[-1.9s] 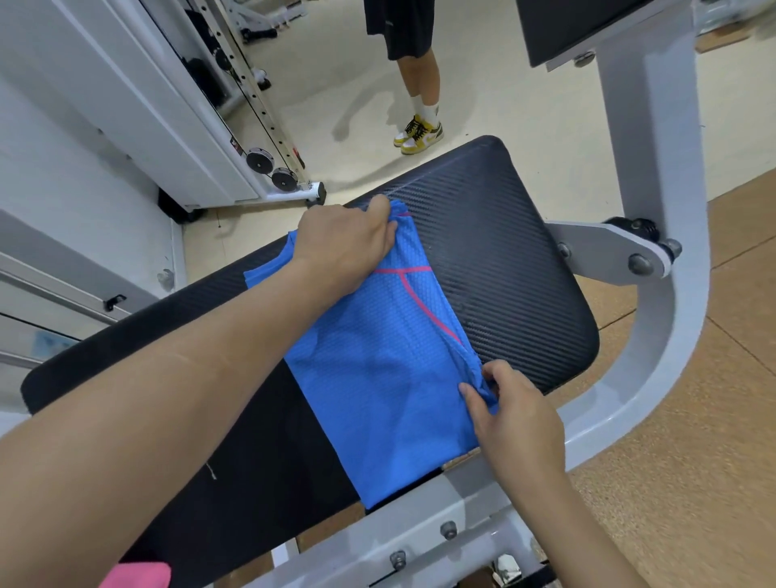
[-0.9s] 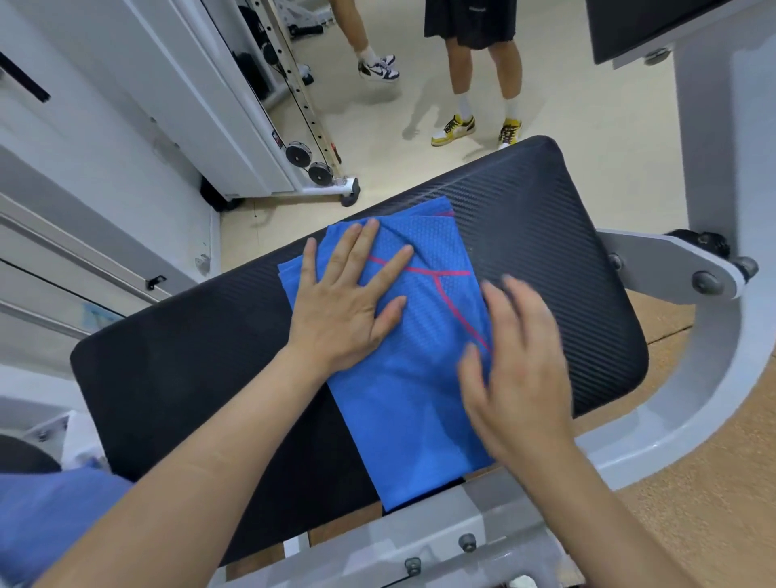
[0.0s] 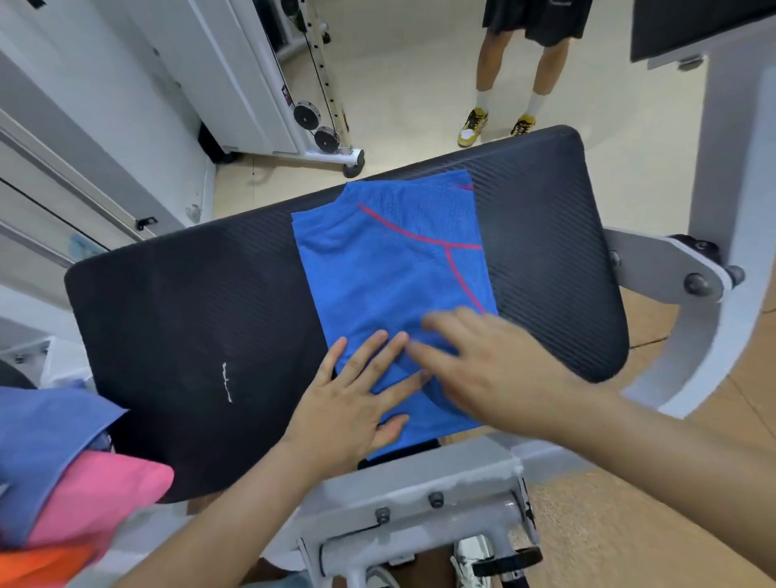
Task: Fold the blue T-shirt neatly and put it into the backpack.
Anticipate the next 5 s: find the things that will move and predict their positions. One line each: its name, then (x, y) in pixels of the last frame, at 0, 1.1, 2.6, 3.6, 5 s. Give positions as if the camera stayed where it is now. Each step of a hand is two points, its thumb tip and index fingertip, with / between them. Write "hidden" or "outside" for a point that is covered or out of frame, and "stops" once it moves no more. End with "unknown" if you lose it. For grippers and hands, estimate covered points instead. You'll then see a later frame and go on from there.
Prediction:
blue T-shirt: (400, 303) (403, 299) (391, 264) (384, 253) (367, 302)
left hand: (404, 412)/(420, 364) (383, 431)/(389, 413) (313, 227)/(299, 254) (364, 330)/(390, 282) (332, 343)/(342, 304)
right hand: (445, 369)/(420, 338) (466, 385)/(472, 385) (425, 205)/(441, 153) (420, 330)/(409, 266) (382, 254)/(374, 231)

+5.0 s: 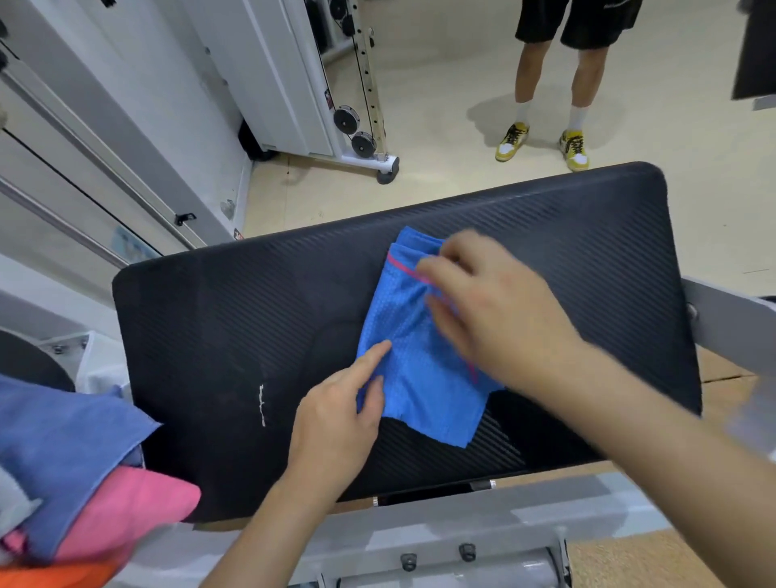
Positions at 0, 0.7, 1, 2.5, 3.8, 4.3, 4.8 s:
blue T-shirt: (418, 339) (432, 331) (434, 333) (413, 348) (419, 334) (434, 432) (427, 519)
left hand: (376, 377)/(389, 337) (388, 463)/(378, 361) (377, 402)/(395, 378) (360, 320)/(340, 341) (411, 338)/(418, 337) (425, 405)/(388, 327) (438, 477)/(388, 453)
right hand: (442, 292)/(435, 267) (433, 407)/(431, 366) (444, 425)/(433, 387) (463, 304)/(483, 299) (440, 328)/(440, 280) (442, 387)/(403, 357) (428, 462)/(380, 433)

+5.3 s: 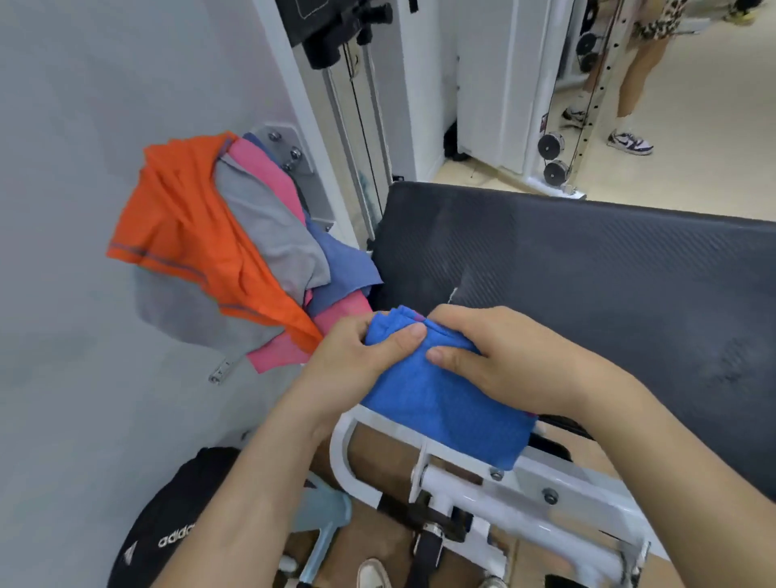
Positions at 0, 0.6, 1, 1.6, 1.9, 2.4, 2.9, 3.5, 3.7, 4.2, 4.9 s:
blue T-shirt: (439, 390) (136, 512) (134, 518) (192, 481) (198, 483) (147, 495) (62, 446) (176, 409) (214, 403) (224, 416) (211, 429)
black Adidas backpack: (170, 524) (170, 524) (170, 524) (170, 524) (167, 559) (81, 562) (41, 541) (144, 521) (150, 521) (154, 531) (147, 523)
left hand: (427, 327)/(427, 327) (106, 432)/(116, 445) (67, 572)/(77, 553) (172, 570)/(162, 560) outside (83, 587)/(80, 584) (64, 565)/(65, 558) (127, 584)/(123, 575) (115, 582)/(107, 578) (127, 550)/(96, 537) (135, 548)/(122, 530)
right hand: (423, 348)/(433, 347) (121, 473)/(132, 466) (147, 488)/(128, 509) (190, 543)/(205, 498) (200, 545)/(209, 499) (116, 470)/(153, 487) (78, 489)/(57, 489) (178, 458)/(201, 427) (211, 447)/(216, 427) (220, 453)/(231, 440) (219, 426)/(213, 424)

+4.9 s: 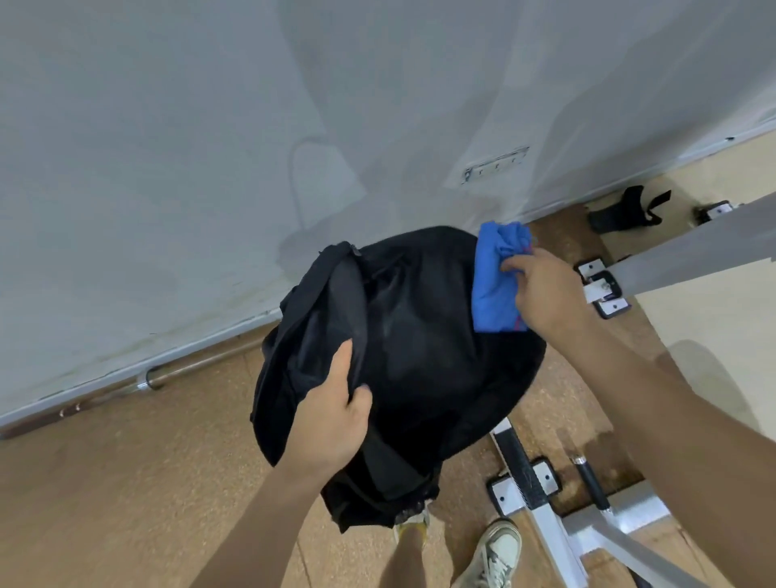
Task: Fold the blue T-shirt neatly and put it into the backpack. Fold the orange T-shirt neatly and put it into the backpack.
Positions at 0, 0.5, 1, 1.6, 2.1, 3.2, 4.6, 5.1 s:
blue T-shirt: (500, 276) (392, 316) (386, 318) hidden hidden hidden hidden hidden
black Adidas backpack: (394, 364) (397, 361) (397, 357) (403, 350) (666, 410) stops
left hand: (361, 380)/(346, 331) (368, 370)/(350, 326) (390, 368)/(366, 325) (404, 408)/(408, 371) outside unknown
right hand: (520, 286)/(502, 269) (406, 304)/(394, 271) (391, 272)/(376, 285) (477, 382)/(465, 367) outside unknown

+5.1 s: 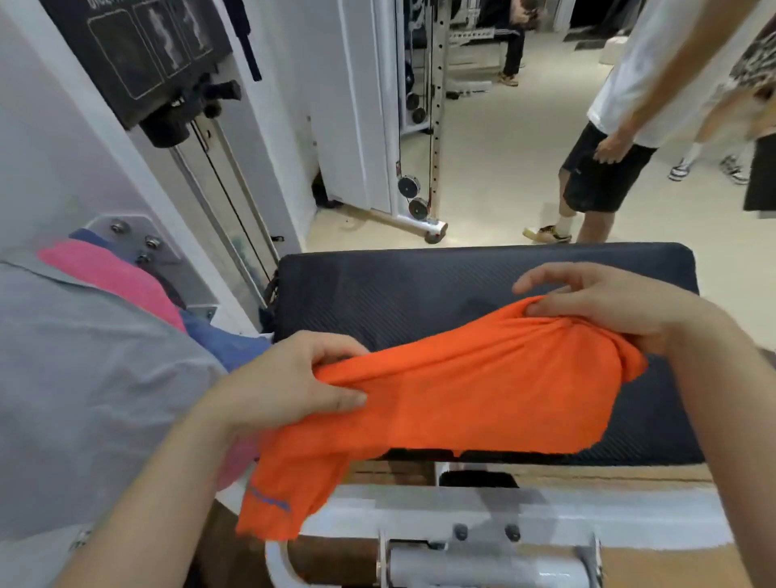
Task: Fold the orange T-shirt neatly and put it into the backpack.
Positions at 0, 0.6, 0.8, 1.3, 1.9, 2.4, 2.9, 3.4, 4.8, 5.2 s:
orange T-shirt: (461, 388) (483, 358) (477, 364) (535, 391) (532, 478) (518, 461) (511, 483) (508, 553) (454, 348) (466, 347)
left hand: (373, 401)/(377, 380) (422, 402)/(426, 357) (420, 389)/(423, 363) (421, 335)/(443, 308) (495, 362)/(495, 298) (447, 396)/(459, 393) (426, 429)/(427, 381) outside/(344, 469) (354, 222)/(345, 225) (439, 359)/(441, 350)
right hand: (521, 313)/(509, 303) (508, 389)/(519, 333) (512, 404)/(506, 374) (581, 344)/(575, 345) (478, 363)/(465, 370) (571, 403)/(557, 381) (591, 464)/(617, 451) (708, 541)/(735, 530) (553, 213)/(545, 208) (573, 304)/(566, 295)

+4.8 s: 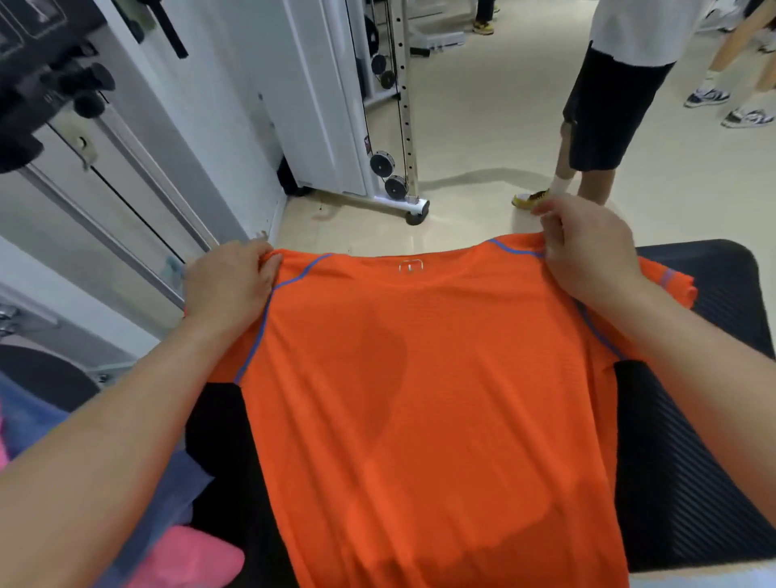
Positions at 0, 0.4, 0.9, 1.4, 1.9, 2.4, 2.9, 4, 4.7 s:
orange T-shirt: (430, 412) (442, 434) (429, 453) (444, 459) (451, 475) (454, 468) (484, 445) (535, 423) (526, 459)
left hand: (276, 252)/(268, 254) (403, 462)/(407, 440) outside outside (351, 575)/(345, 533) (426, 538)/(424, 482) (571, 256)/(557, 238) (612, 230)/(615, 218) (613, 258)/(631, 239)
right hand: (550, 213)/(539, 205) (593, 367)/(582, 355) (612, 586)/outside outside (667, 565)/(691, 572) (644, 351)/(703, 312) (725, 272)/(721, 305) (735, 260)/(731, 270) (630, 363)/(642, 322)

